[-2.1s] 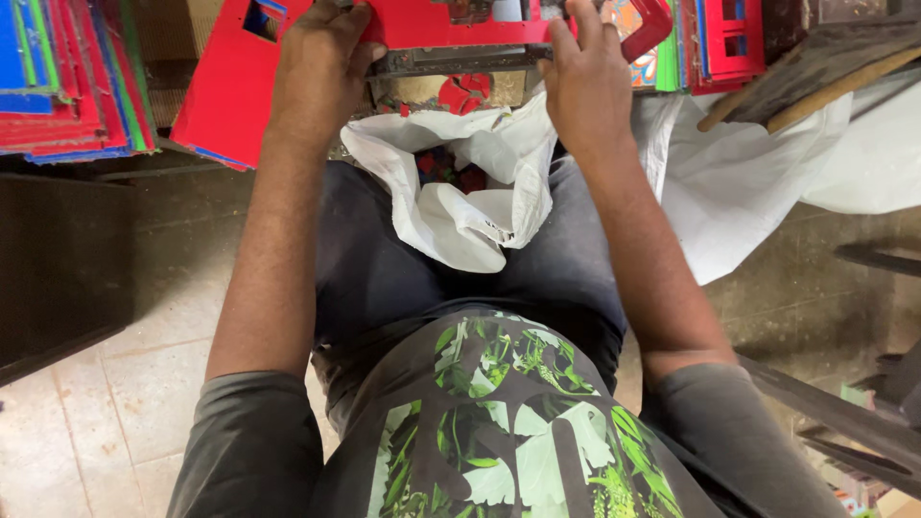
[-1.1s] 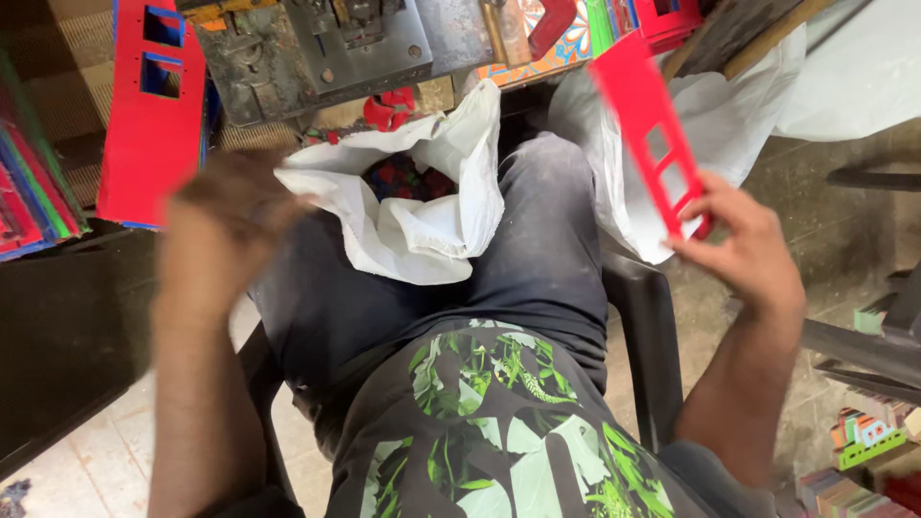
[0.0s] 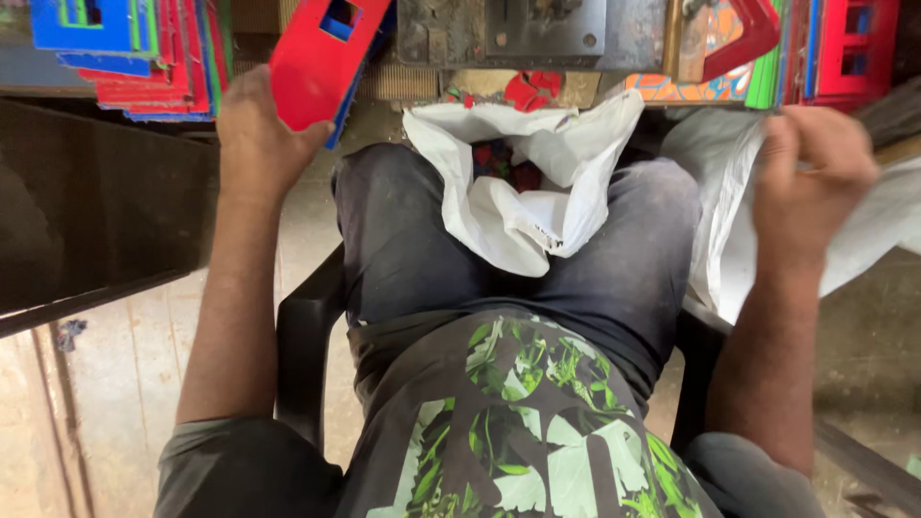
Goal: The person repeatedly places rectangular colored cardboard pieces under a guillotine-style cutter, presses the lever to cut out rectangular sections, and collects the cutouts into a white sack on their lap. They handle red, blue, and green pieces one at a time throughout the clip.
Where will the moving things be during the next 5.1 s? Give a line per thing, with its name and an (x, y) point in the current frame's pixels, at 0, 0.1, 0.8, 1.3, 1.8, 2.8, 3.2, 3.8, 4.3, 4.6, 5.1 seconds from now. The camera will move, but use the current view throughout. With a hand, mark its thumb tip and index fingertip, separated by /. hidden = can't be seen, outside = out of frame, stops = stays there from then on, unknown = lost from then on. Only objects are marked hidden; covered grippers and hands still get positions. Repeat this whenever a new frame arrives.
red panel with square cutouts: (325, 52) (320, 49) (507, 129) (560, 60) (533, 19) (552, 13) (550, 13) (522, 15) (523, 17) (507, 51) (821, 170)
green panel with square cutouts: hidden hidden (313, 52) (313, 52) (313, 52) (313, 52) (313, 52) (313, 52) (313, 52) (313, 52) (316, 13)
left hand: (326, 113)/(280, 63) (327, 116)/(274, 62) (419, 194)/(414, 112) (469, 111)/(474, 57) (472, 56)/(475, 22) (448, 34)/(442, 17) (447, 37)/(440, 17) (443, 36)/(433, 18) (441, 39)/(433, 21) (423, 99)/(411, 77) (336, 114)/(284, 75)
right hand: (785, 118)/(790, 111) (720, 136)/(719, 132) (560, 185)/(555, 149) (614, 104)/(616, 75) (625, 60)/(631, 32) (609, 76)/(619, 43) (608, 95)/(623, 54) (645, 48)/(641, 43) (650, 42)/(642, 32) (614, 87)/(619, 74) (775, 283)/(799, 267)

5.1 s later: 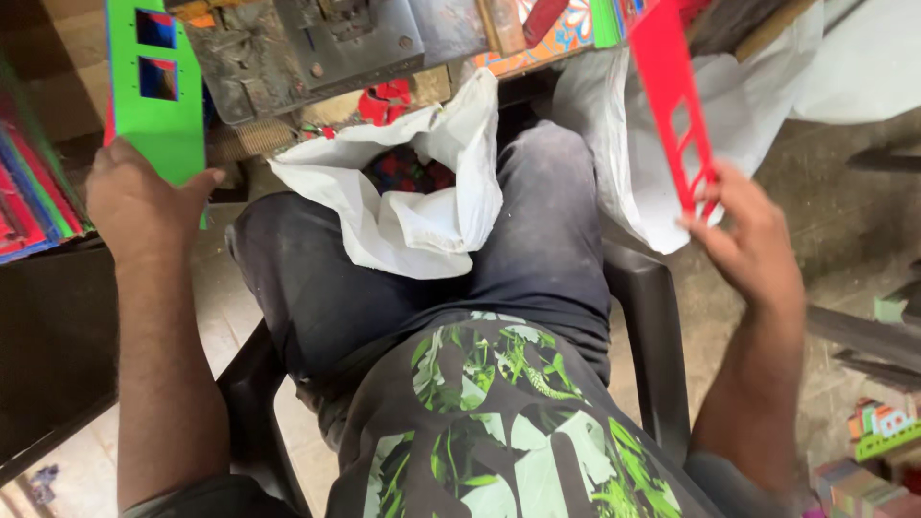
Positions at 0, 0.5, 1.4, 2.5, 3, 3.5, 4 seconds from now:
red panel with square cutouts: (673, 104) (659, 4) outside stops
green panel with square cutouts: (158, 89) (132, 113) (397, 86) (370, 66) (351, 35) (363, 32) (373, 39)
left hand: (214, 183)/(140, 162) (186, 209)/(129, 199) (346, 164)/(322, 95) (318, 140)/(258, 83) (303, 86)/(245, 31) (303, 79)/(242, 27) (305, 80)/(247, 33)
right hand: (674, 218)/(688, 197) (649, 24)/outside (437, 124)/(427, 89) (445, 98)/(440, 59) (454, 48)/(447, 24) (436, 145)/(433, 125) (437, 226)/(438, 209)

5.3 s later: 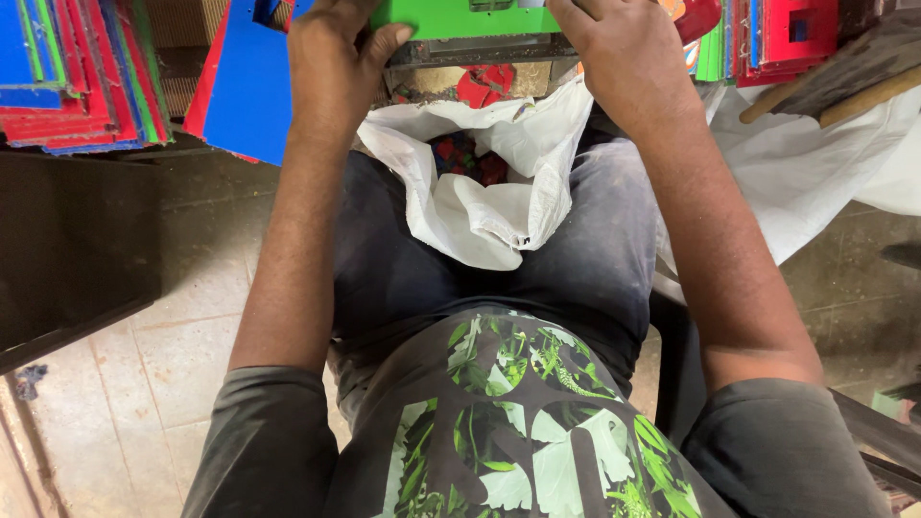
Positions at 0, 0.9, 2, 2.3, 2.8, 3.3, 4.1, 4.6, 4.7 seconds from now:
green panel with square cutouts: (468, 16) (782, 98) (813, 32) stops
blue panel with square cutouts: (253, 78) (274, 29) (531, 69) (531, 49) (514, 44) (509, 33) (498, 7) (481, 11) (478, 11)
left hand: (403, 37)/outside (307, 125)/(236, 74) (445, 148)/(449, 64) (458, 130)/(452, 44) (414, 108)/(398, 64) (413, 88)/(389, 36) (413, 44)/outside stops
right hand: (586, 35)/(561, 9) (765, 212)/(786, 191) (555, 114)/(541, 81) (554, 96)/(543, 69) (546, 101)/(558, 61) (564, 80)/(566, 46) (580, 49)/(575, 17) (533, 176)/(530, 157) (531, 177)/(528, 158)

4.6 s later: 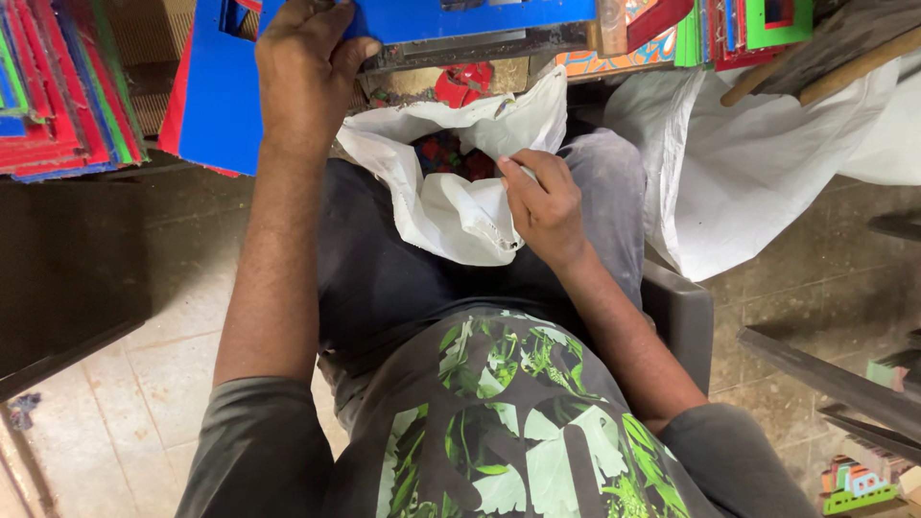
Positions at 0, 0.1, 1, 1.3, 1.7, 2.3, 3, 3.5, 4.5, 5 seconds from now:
blue panel with square cutouts: (439, 17) (435, 18) (430, 23) (425, 26) (429, 41) (764, 152) outside (789, 14) stops
blue panel with square cutouts: (224, 81) (224, 81) (224, 81) (224, 81) (224, 81) (251, 55) (283, 134) (486, 80) (478, 52) (458, 17)
left hand: (372, 51)/(347, 2) (372, 49)/(347, 2) (370, 49)/outside (366, 50)/(340, 6) (377, 63)/(351, 18) (276, 153)/(200, 103) (251, 235)/(197, 168) (405, 145)/(397, 78) (397, 119)/(368, 67) (386, 65)/(361, 12)
right hand: (507, 179)/(502, 160) (505, 180)/(500, 162) (580, 23)/(567, 15) (562, 23)/(573, 16) (554, 45)/(581, 22) (755, 246)/(783, 228) (736, 45)/(754, 24) (523, 122)/(506, 89) (542, 96)/(542, 62) (552, 42)/(545, 12)

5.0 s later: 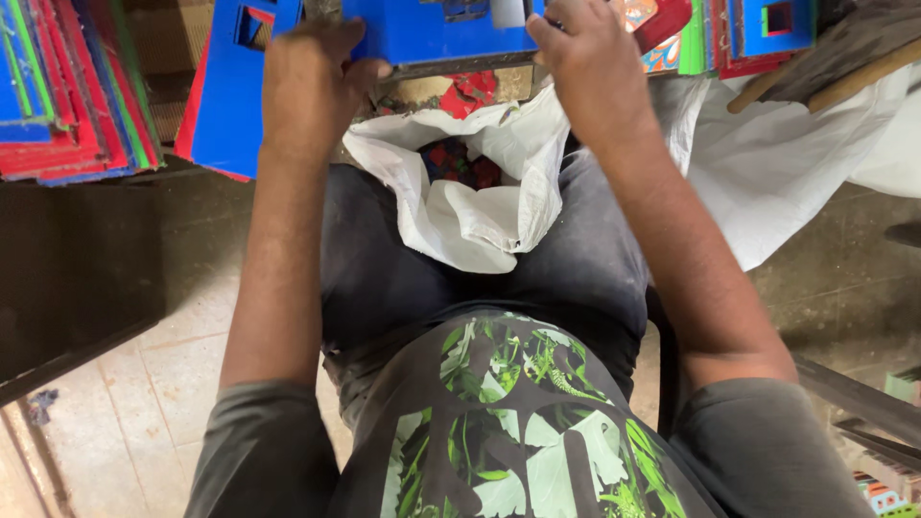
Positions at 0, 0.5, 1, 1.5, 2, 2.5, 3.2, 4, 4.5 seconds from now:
blue panel with square cutouts: (449, 29) (444, 25) (458, 26) (460, 27) (432, 33) (435, 33) (534, 170) (765, 9) (782, 28)
blue panel with square cutouts: (236, 81) (236, 81) (236, 81) (236, 81) (236, 81) (236, 81) (236, 81) (238, 100) (484, 117)
left hand: (383, 75)/(358, 25) (382, 63)/(355, 16) (382, 63)/(351, 18) (381, 64)/(350, 17) (380, 63)/(347, 25) (382, 63)/(348, 28) (354, 160)/(313, 116) (242, 204)/(180, 176) (387, 174)/(383, 107)
right hand: (544, 51)/(536, 23) (555, 43)/(538, 15) (552, 142)/(550, 126) (547, 116)/(547, 97) (550, 51)/(528, 10) (545, 44)/(517, 15) (622, 204)/(606, 172) (761, 16)/outside (510, 164)/(506, 129)

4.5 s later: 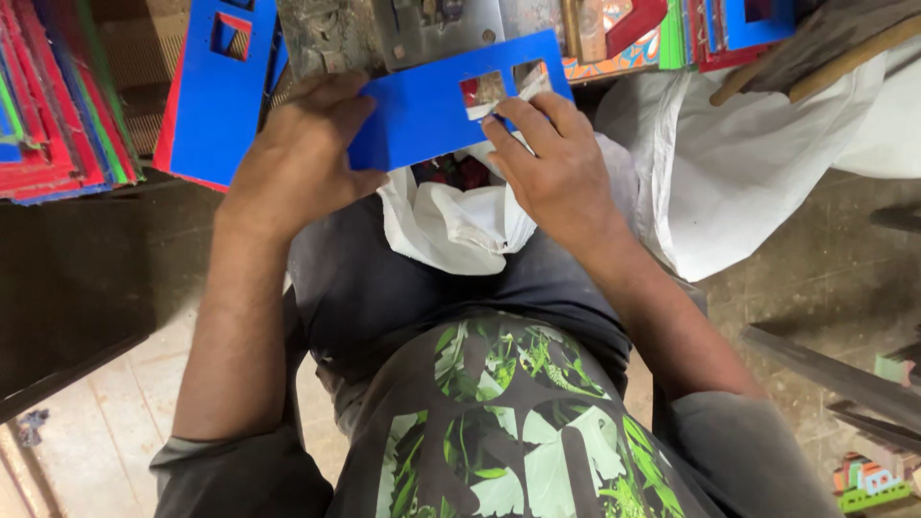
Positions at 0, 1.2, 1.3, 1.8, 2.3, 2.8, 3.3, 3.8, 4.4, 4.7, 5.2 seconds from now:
blue panel with square cutouts: (455, 104) (463, 53) (464, 49) (442, 14) (443, 23) (436, 30) (425, 32) (420, 30) (394, 44) (405, 93) (739, 157)
left hand: (372, 170)/(366, 103) (376, 131)/(346, 69) (374, 129)/(344, 67) (357, 67)/(340, 9) (362, 60)/(339, 7) (360, 59)/(335, 4) (357, 55)/(331, 5) (355, 54)/(330, 5) (354, 62)/(332, 11) (371, 125)/(348, 79) (258, 160)/(163, 102)
right hand: (495, 159)/(490, 124) (534, 96)/(526, 67) (537, 95)/(527, 63) (549, 39)/(527, 15) (528, 46)/(525, 3) (522, 54)/outside (527, 59)/outside (530, 43)/(505, 1) (526, 35)/(520, 14) (538, 103)/(528, 84) (714, 243)/(755, 177)

